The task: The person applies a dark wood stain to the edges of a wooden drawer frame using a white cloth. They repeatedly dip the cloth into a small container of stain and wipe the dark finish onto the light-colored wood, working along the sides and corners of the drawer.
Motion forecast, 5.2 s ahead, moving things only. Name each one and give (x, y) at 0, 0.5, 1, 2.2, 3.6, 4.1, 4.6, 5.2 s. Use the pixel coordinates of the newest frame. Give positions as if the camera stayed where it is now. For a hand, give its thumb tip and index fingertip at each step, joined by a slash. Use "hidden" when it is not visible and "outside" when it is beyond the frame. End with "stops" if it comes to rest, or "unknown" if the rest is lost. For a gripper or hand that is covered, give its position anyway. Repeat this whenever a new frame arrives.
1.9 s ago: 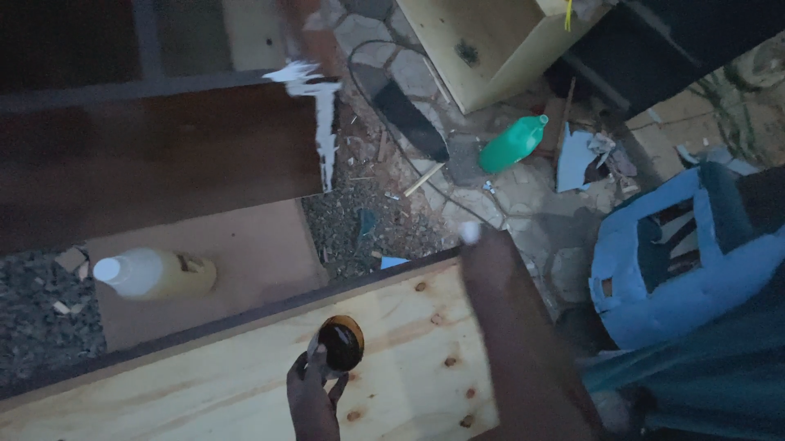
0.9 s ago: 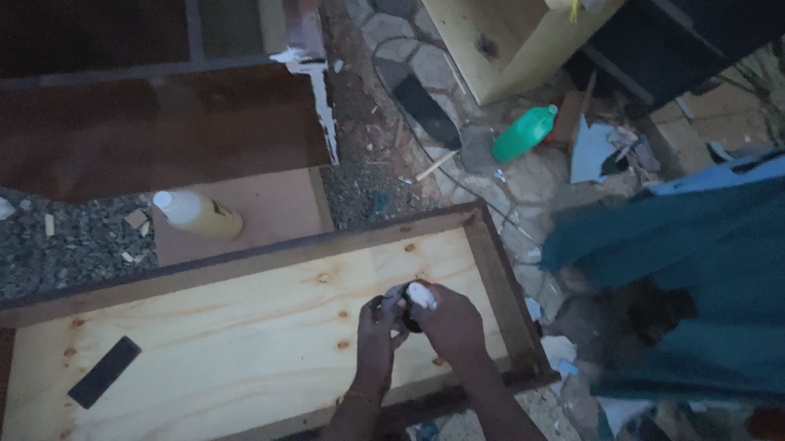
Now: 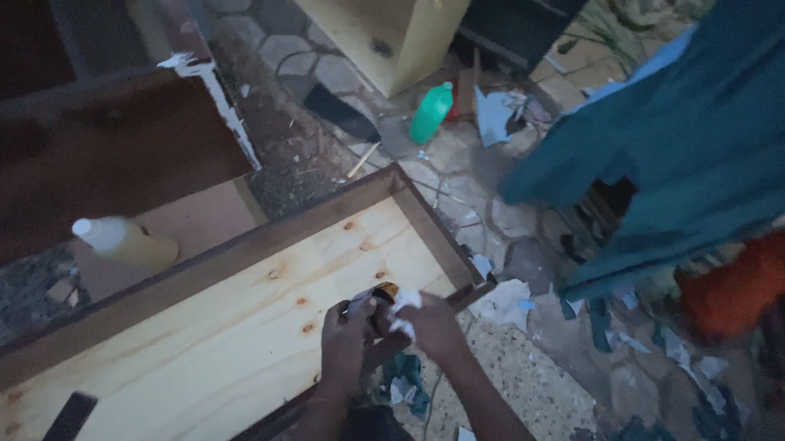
small cup of dark stain: (380, 309) (376, 332) (410, 277) (425, 276) (348, 285) (359, 294) (273, 382) (418, 297)
white staining cloth: (405, 307) (406, 353) (449, 316) (463, 283) (347, 370) (490, 279) (344, 381) (475, 286)
left hand: (368, 303)/(357, 302) (364, 327)/(350, 324) (396, 268)/(386, 271) (412, 266)/(402, 270) (328, 281)/(332, 281) (338, 297)/(340, 294) (265, 412)/(250, 389) (400, 296)/(394, 293)
right hand: (401, 309)/(407, 316) (399, 354)/(402, 360) (443, 308)/(448, 309) (459, 286)/(450, 298) (348, 373)/(350, 361) (486, 286)/(489, 281) (340, 375)/(350, 365) (477, 292)/(471, 274)

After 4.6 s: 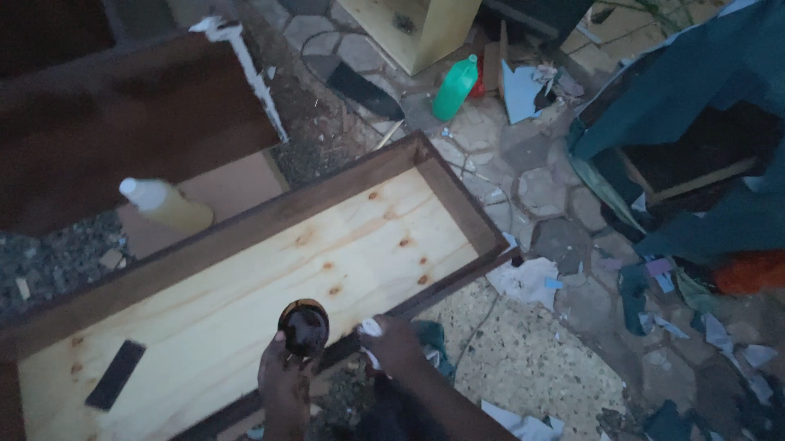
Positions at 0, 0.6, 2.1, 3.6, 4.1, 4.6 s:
small cup of dark stain: (303, 328) (442, 254) (402, 186) (341, 379) (302, 412) outside
white staining cloth: (369, 333) (500, 245) (418, 123) (433, 281) (323, 336) (171, 428)
left hand: (296, 354)/(282, 334) (424, 252)/(418, 251) (390, 197)/(390, 200) (324, 409)/(336, 385) outside/(317, 435) outside
right hand: (366, 327)/(375, 320) (501, 250)/(496, 233) (422, 137)/(423, 134) (426, 288)/(435, 285) (318, 347)/(328, 338) outside/(177, 430)

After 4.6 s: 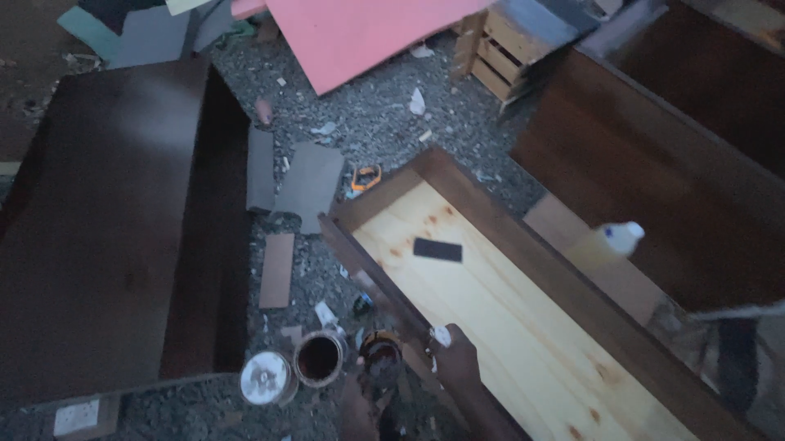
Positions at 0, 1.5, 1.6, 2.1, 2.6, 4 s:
small cup of dark stain: (380, 356) (356, 317) (376, 329) outside outside (470, 299)
white staining cloth: (440, 338) (399, 316) (412, 341) outside outside (486, 335)
left hand: (356, 397)/(361, 388) (334, 316)/(339, 320) (351, 337)/(357, 328) outside/(410, 424) outside (466, 273)/(465, 290)
right hand: (429, 332)/(437, 343) (387, 316)/(393, 319) (401, 342)/(408, 333) outside outside (492, 331)/(487, 323)

